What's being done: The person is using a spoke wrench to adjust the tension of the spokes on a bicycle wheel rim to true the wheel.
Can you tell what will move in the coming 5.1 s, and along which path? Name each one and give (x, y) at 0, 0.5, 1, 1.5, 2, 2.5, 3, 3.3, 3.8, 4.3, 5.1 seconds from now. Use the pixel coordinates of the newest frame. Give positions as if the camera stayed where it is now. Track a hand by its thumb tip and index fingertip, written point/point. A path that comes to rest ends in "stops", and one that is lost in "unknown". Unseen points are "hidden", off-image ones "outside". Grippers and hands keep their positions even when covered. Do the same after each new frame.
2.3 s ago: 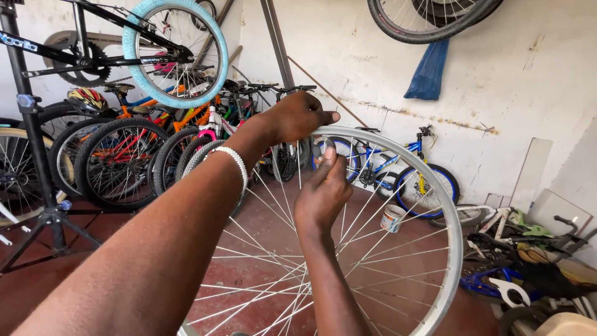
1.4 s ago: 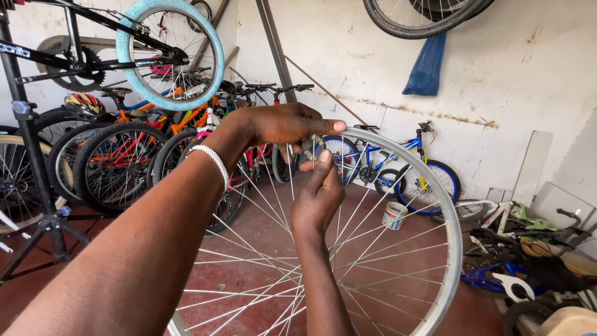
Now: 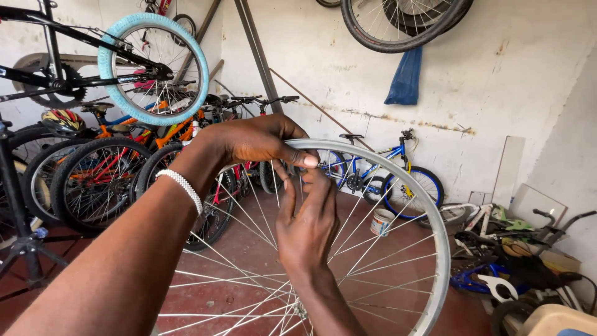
left hand: (324, 167)/(319, 169) (314, 98)/(305, 132) (262, 92)/(257, 110) (299, 187)/(278, 177) (311, 171)/(301, 174) (294, 168)/(295, 167) (310, 168)/(303, 162) (313, 165)/(308, 165) (289, 155)/(295, 170) (304, 173)/(296, 163) (298, 168)/(297, 165)
right hand: (293, 182)/(310, 170) (283, 171)/(299, 143) (296, 170)/(299, 145) (298, 165)/(301, 143) (291, 157)/(298, 145) (305, 162)/(303, 145) (312, 165)/(302, 146) (306, 156)/(305, 144) (290, 153)/(299, 146) (299, 157)/(307, 143) (308, 162)/(305, 151)

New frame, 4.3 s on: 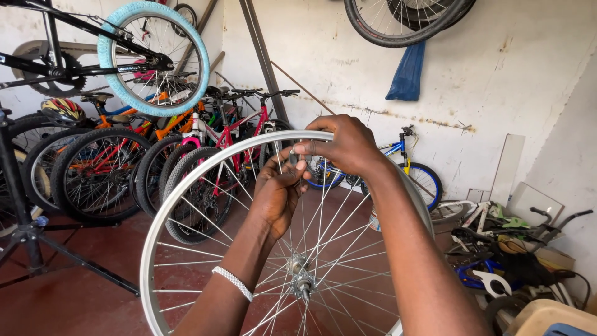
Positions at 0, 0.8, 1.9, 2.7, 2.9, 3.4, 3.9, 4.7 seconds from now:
small round metal spoke wrench: (296, 160) (303, 150) (301, 161) (308, 144) (272, 147) (271, 157) (268, 156) (259, 151)
left hand: (302, 164)/(295, 153) (297, 158)/(295, 156) (305, 168)/(302, 161) (280, 128)/(279, 132) (277, 127)/(276, 133) (276, 128)/(275, 136) (277, 130)/(275, 136) (275, 133)/(272, 137)
right hand: (297, 148)/(305, 134) (306, 153)/(304, 142) (303, 149)/(315, 155) (300, 142)/(306, 149) (263, 147)/(268, 153) (287, 161)/(276, 154) (256, 159)/(281, 147) (254, 150)/(259, 149)

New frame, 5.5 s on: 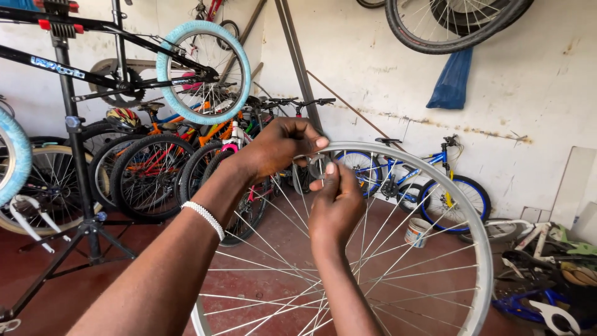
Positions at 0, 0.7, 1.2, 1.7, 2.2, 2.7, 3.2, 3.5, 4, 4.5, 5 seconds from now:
silver spoked bicycle wheel without tire: (338, 291) (350, 284) (338, 284) stops
small round metal spoke wrench: (320, 166) (355, 157) (347, 161) (347, 160) (346, 158) (350, 156) (346, 161) stops
left hand: (327, 145)/(325, 148) (364, 137)/(362, 137) (358, 136)/(356, 139) stops
right hand: (333, 167)/(328, 172) (369, 163)/(363, 166) (336, 163)/(363, 162) (356, 162)/(353, 164) (342, 157)/(350, 160) (354, 164)/(338, 176) (352, 168)/(335, 167) (356, 168)/(348, 171) (341, 167)/(347, 165) (357, 168)/(339, 182) (340, 166)/(347, 168)

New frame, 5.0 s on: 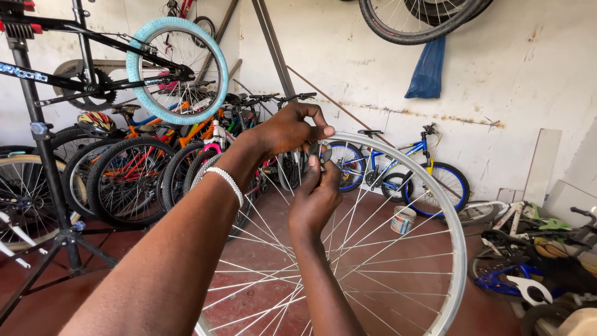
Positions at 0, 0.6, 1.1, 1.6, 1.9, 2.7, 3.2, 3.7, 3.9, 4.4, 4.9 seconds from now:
small round metal spoke wrench: (320, 153) (321, 151) (320, 152) (322, 153) (319, 153) (340, 169) (359, 158) (343, 157) (334, 156) (343, 161) (347, 161)
left hand: (331, 130)/(328, 133) (328, 131)/(326, 131) (329, 133)/(327, 134) (327, 133)/(328, 134) (325, 130)/(326, 134) (298, 131)/(307, 130) (348, 129)/(355, 132) (333, 135)/(344, 138) stops
right hand: (312, 158)/(320, 160) (324, 155)/(312, 166) (317, 147)/(319, 158) (330, 153)/(338, 154) (333, 147)/(316, 158) (350, 165)/(345, 170) (365, 161)/(368, 162) (335, 162)/(344, 164) (334, 155)/(360, 155) (354, 151)/(346, 164) (349, 157)/(348, 166)

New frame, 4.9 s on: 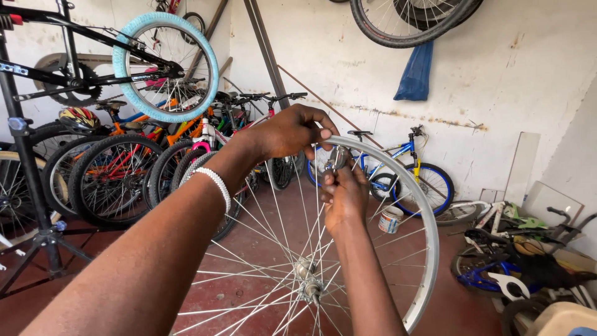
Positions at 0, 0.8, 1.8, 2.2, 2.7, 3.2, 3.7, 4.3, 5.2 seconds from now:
left hand: (327, 134)/(337, 136) (338, 140)/(343, 135) (347, 135)/(344, 139) stops
right hand: (339, 155)/(338, 164) (345, 155)/(329, 164) (345, 159)/(322, 170) (343, 160)/(321, 169) (346, 162)/(323, 173) (340, 162)/(319, 172) (341, 163)/(321, 171) (336, 165)/(322, 177) (342, 160)/(318, 168)

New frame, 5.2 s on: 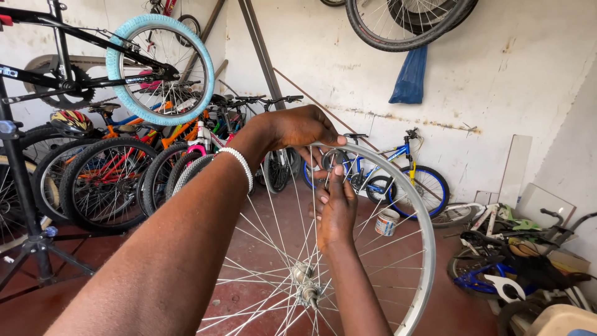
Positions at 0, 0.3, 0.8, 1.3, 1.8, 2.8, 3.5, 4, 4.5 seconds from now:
small round metal spoke wrench: (333, 161) (330, 162) (327, 164) (323, 171) (316, 172) (311, 161) (328, 154) (319, 159) (319, 161)
left hand: (342, 140)/(340, 146) (341, 142)/(340, 148) (343, 142)/(340, 148) (342, 141)/(341, 146) (344, 142)/(342, 148) (341, 140)/(342, 149) (324, 129)/(318, 134) (311, 131)/(316, 137) (311, 134)/(316, 142)
right hand: (340, 166)/(315, 174) (335, 167)/(348, 170) (333, 162)/(339, 157) (325, 167)/(333, 162) (316, 172)/(317, 168) (300, 161)/(318, 154) (335, 160)/(333, 154) (328, 165)/(326, 159) (313, 168)/(333, 158)

